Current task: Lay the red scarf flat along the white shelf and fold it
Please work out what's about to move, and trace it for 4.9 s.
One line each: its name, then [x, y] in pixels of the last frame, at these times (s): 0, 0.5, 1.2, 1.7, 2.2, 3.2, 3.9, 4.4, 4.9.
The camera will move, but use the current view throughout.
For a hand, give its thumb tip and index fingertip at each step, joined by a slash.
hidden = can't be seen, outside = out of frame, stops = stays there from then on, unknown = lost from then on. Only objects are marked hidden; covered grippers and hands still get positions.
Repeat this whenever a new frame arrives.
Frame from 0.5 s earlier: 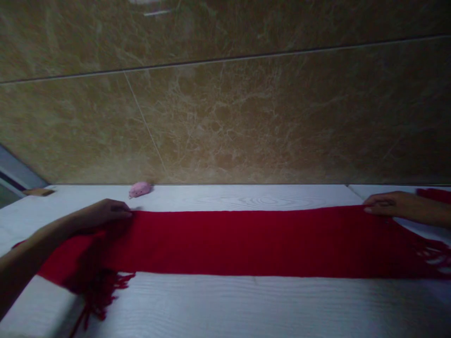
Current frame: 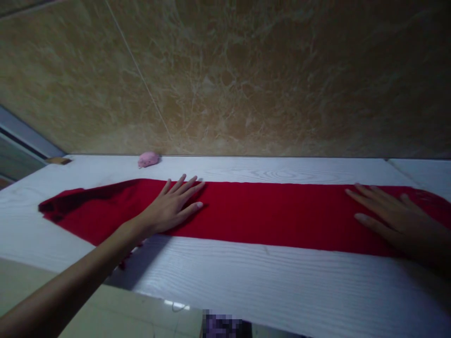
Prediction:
red fringed scarf: [257, 213] [263, 215] [259, 214] [260, 219] [269, 216] [268, 210] [268, 216] [269, 219] [271, 221]
left hand: [202, 205]/[205, 185] [201, 212]/[202, 189] [201, 214]/[203, 189] [216, 185]/[220, 181] [244, 194]/[238, 191] [241, 189]/[244, 192] [242, 187]/[244, 192] [228, 178]/[217, 188] [225, 183]/[209, 192]
right hand: [359, 215]/[345, 193] [354, 221]/[344, 195] [355, 222]/[343, 194] [345, 193]/[333, 185] [312, 195]/[311, 192] [315, 189]/[307, 188] [306, 193]/[305, 199] [337, 191]/[340, 198] [373, 195]/[395, 209]

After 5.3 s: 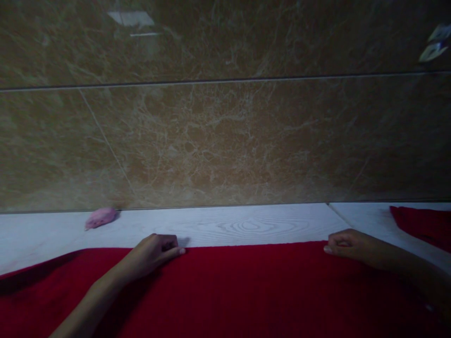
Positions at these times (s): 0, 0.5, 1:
right hand: [323, 243]/[341, 262] [319, 245]/[337, 254] [319, 245]/[336, 254]

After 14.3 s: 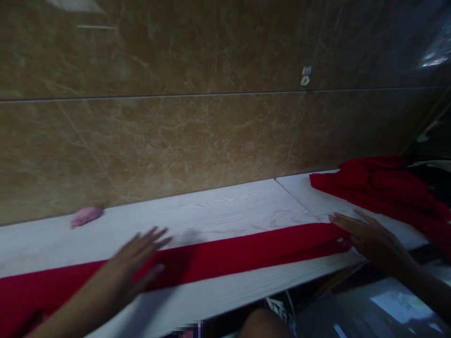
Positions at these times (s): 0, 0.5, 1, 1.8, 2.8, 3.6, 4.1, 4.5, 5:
red fringed scarf: [180, 265] [168, 266] [173, 265] [178, 262] [194, 254] [204, 254] [202, 251] [207, 250] [211, 248]
left hand: [177, 275]/[186, 241] [223, 275]/[235, 244] [224, 273]/[241, 257] [243, 258]/[253, 233] [271, 247]/[272, 228] [271, 231]/[272, 232] [273, 244]/[273, 223] [288, 246]/[286, 223] [305, 239]/[299, 217]
right hand: [349, 232]/[329, 220] [370, 233]/[354, 219] [372, 249]/[351, 235] [312, 232]/[300, 218] [298, 211]/[289, 200] [278, 232]/[264, 215] [327, 221]/[300, 206] [339, 223]/[308, 209] [342, 225]/[312, 206]

